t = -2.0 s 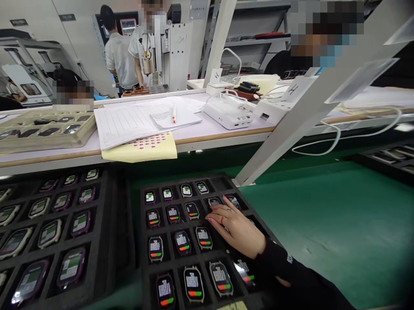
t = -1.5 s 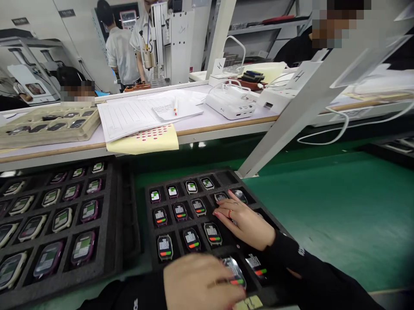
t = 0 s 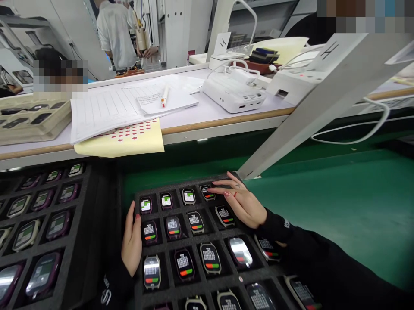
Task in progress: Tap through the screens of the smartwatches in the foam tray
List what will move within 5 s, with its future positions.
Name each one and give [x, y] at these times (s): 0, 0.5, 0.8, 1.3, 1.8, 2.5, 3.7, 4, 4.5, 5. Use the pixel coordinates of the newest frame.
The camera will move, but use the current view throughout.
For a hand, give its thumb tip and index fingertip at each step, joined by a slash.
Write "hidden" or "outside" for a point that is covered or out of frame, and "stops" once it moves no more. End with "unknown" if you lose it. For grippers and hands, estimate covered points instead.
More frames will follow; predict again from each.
black foam tray of smartwatches with yellow label: [204, 241] [202, 243] [200, 243] [201, 242] [201, 242] [201, 242] [197, 248] stops
right hand: [224, 192]/[207, 190] [203, 186]/[183, 183] [212, 200]/[216, 217] [215, 197]/[207, 204] [214, 196]/[200, 193] [193, 206]/[181, 196] [159, 210]/[151, 203] [144, 216]/[136, 212] [144, 216]/[135, 211] [171, 209]/[163, 202]

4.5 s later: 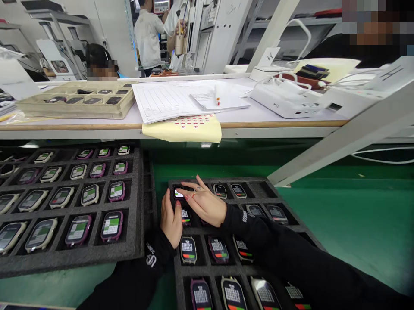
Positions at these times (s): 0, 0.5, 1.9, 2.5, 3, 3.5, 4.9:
black foam tray of smartwatches with yellow label: [235, 233] [236, 234] [233, 225] [236, 225] stops
left hand: [176, 203]/[169, 190] [176, 202]/[169, 190] [173, 195]/[168, 187] [176, 197]/[167, 187] [176, 197]/[167, 186] [176, 197]/[167, 186] [185, 205]/[168, 189]
right hand: [186, 197]/[174, 193] [212, 195]/[200, 190] [257, 181]/[242, 167] [238, 198]/[225, 179] [250, 190]/[236, 180] [255, 190]/[241, 193] [233, 203]/[230, 180]

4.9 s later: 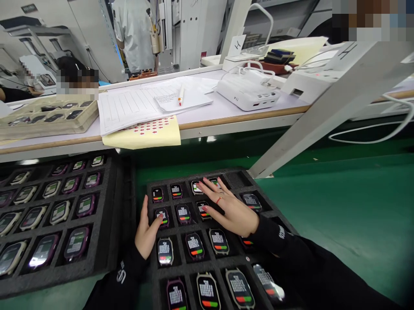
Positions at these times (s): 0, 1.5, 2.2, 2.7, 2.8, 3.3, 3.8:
left hand: [160, 212]/[146, 196] [164, 218]/[146, 197] [160, 215]/[145, 197] [163, 217]/[145, 196] [162, 217]/[145, 196] [162, 217]/[147, 197] [158, 213]/[158, 199]
right hand: [204, 204]/[197, 183] [197, 226]/[182, 218] [207, 208]/[198, 184] [206, 202]/[197, 183] [205, 204]/[196, 184] [206, 201]/[200, 180] [195, 211]/[190, 185]

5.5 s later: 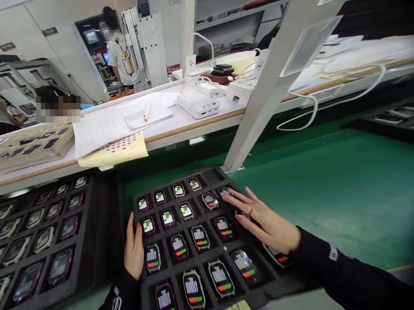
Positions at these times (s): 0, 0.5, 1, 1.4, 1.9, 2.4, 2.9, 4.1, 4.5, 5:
black foam tray of smartwatches with yellow label: [194, 226] [194, 228] [183, 204] [182, 201] [183, 200] [183, 200] [183, 200] stops
right hand: [238, 215]/[225, 195] [257, 212]/[245, 191] [232, 193]/[225, 174] [221, 190]/[212, 173] [231, 187]/[228, 168] [228, 190]/[226, 169] [235, 192]/[229, 171] [198, 217]/[187, 219] [197, 220]/[186, 223] [177, 232]/[164, 223]

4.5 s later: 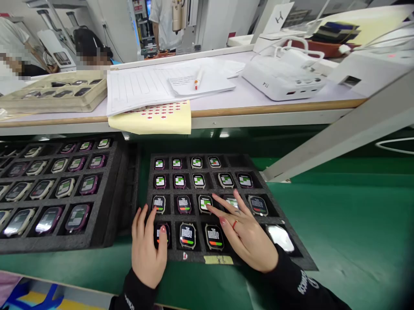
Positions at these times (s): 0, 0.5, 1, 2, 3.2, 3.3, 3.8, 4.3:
black foam tray of smartwatches with yellow label: [203, 195] [203, 195] [203, 195] [203, 190] [201, 173] stops
left hand: [160, 227]/[157, 208] [164, 229]/[160, 207] [162, 228]/[152, 205] [160, 220]/[152, 200] [155, 197]/[150, 183] stops
right hand: [222, 219]/[206, 217] [196, 223]/[181, 209] [217, 223]/[203, 205] [266, 222]/[255, 202] [264, 193]/[251, 182] [271, 194]/[258, 179] [279, 198]/[278, 182] [278, 200]/[282, 181]

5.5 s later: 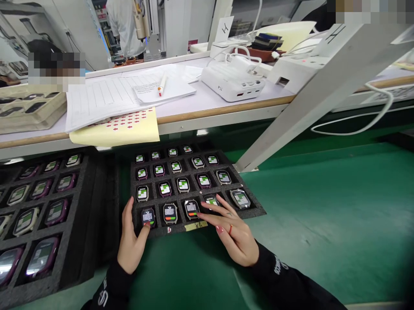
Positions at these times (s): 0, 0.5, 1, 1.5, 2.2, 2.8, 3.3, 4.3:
black foam tray of smartwatches with yellow label: hidden [181, 178] [180, 178] [181, 179] [180, 179] [180, 181] [185, 194] [186, 195]
right hand: [218, 225]/[200, 215] [212, 227]/[193, 217] [186, 234]/[169, 217] [190, 235]/[173, 220] [200, 223]/[186, 219] [235, 218]/[226, 218] [248, 237]/[241, 245] [263, 214]/[260, 222]

